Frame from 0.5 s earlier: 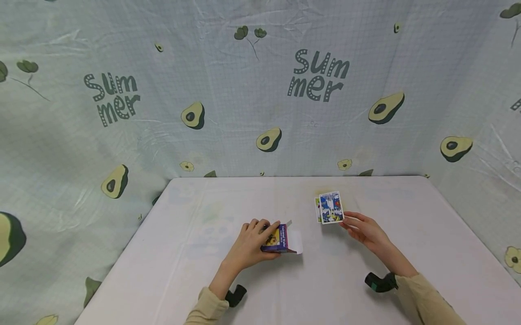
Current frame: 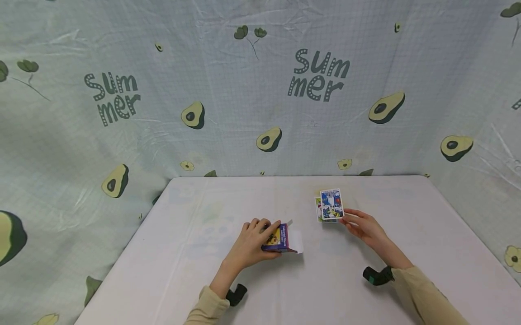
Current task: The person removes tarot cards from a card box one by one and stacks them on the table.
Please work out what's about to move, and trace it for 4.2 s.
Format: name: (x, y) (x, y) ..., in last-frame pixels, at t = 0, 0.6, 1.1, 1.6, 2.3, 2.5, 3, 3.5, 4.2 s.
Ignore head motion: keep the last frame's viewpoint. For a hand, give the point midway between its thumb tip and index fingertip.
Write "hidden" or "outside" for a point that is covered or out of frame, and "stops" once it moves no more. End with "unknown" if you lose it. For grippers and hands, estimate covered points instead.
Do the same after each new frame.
right hand: (341, 212) (340, 212) (335, 213) (333, 215) (337, 217) (337, 217) (336, 217) (328, 219) (321, 218)

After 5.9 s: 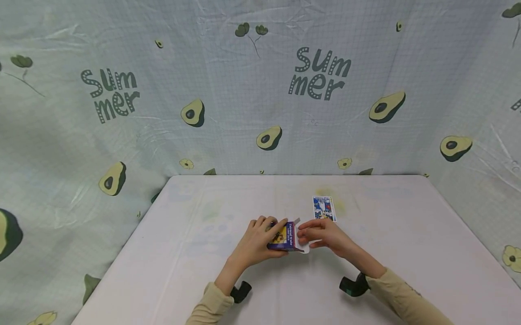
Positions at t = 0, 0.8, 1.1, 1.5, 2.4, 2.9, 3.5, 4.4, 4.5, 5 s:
red and green tarot card: hidden hidden hidden hidden (299, 239) (300, 240) (302, 240) (305, 239) (306, 239) (311, 238)
right hand: (298, 230) (294, 232) (294, 234) (293, 234) (296, 231) (300, 231) (306, 230) (315, 228) (316, 228) (322, 226)

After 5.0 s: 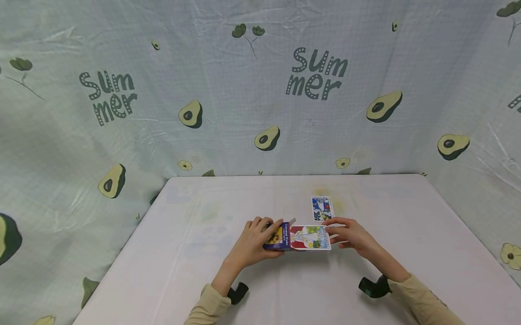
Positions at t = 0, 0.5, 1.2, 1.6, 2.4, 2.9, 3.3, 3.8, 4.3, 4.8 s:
red and green tarot card: (309, 237) (313, 236) (317, 229) (321, 223) (327, 212) (327, 206) (328, 208) stops
right hand: (320, 226) (324, 224) (332, 221) (338, 217) stops

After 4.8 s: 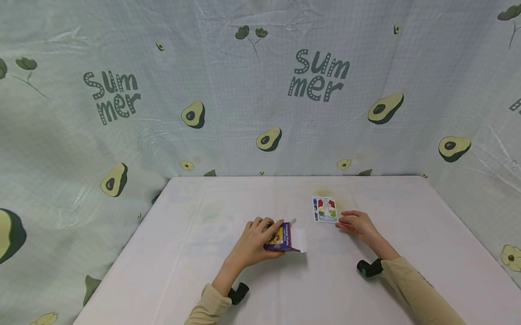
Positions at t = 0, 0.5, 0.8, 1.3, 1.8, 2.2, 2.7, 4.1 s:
right hand: (338, 216) (336, 216) (332, 218) (326, 220) (318, 221) (311, 224) (304, 232) (297, 238)

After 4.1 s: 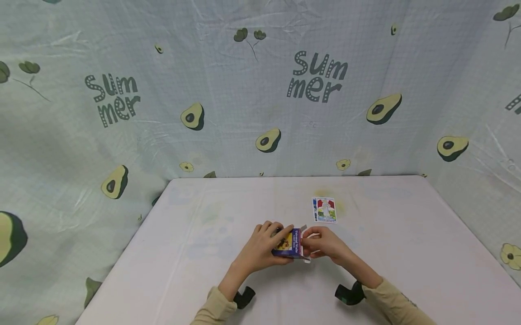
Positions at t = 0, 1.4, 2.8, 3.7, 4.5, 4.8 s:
tarot card with blue-hatted figure: hidden (306, 243) (316, 238) (321, 220) (327, 203) (326, 204)
right hand: (297, 239) (313, 233) (329, 228) (338, 217) (337, 212) (335, 212)

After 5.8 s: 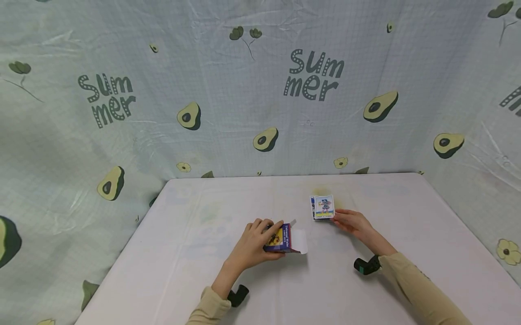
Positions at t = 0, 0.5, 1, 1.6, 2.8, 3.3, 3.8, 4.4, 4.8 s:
right hand: (332, 213) (333, 214) (334, 215) (330, 216) (300, 233) (297, 235) stops

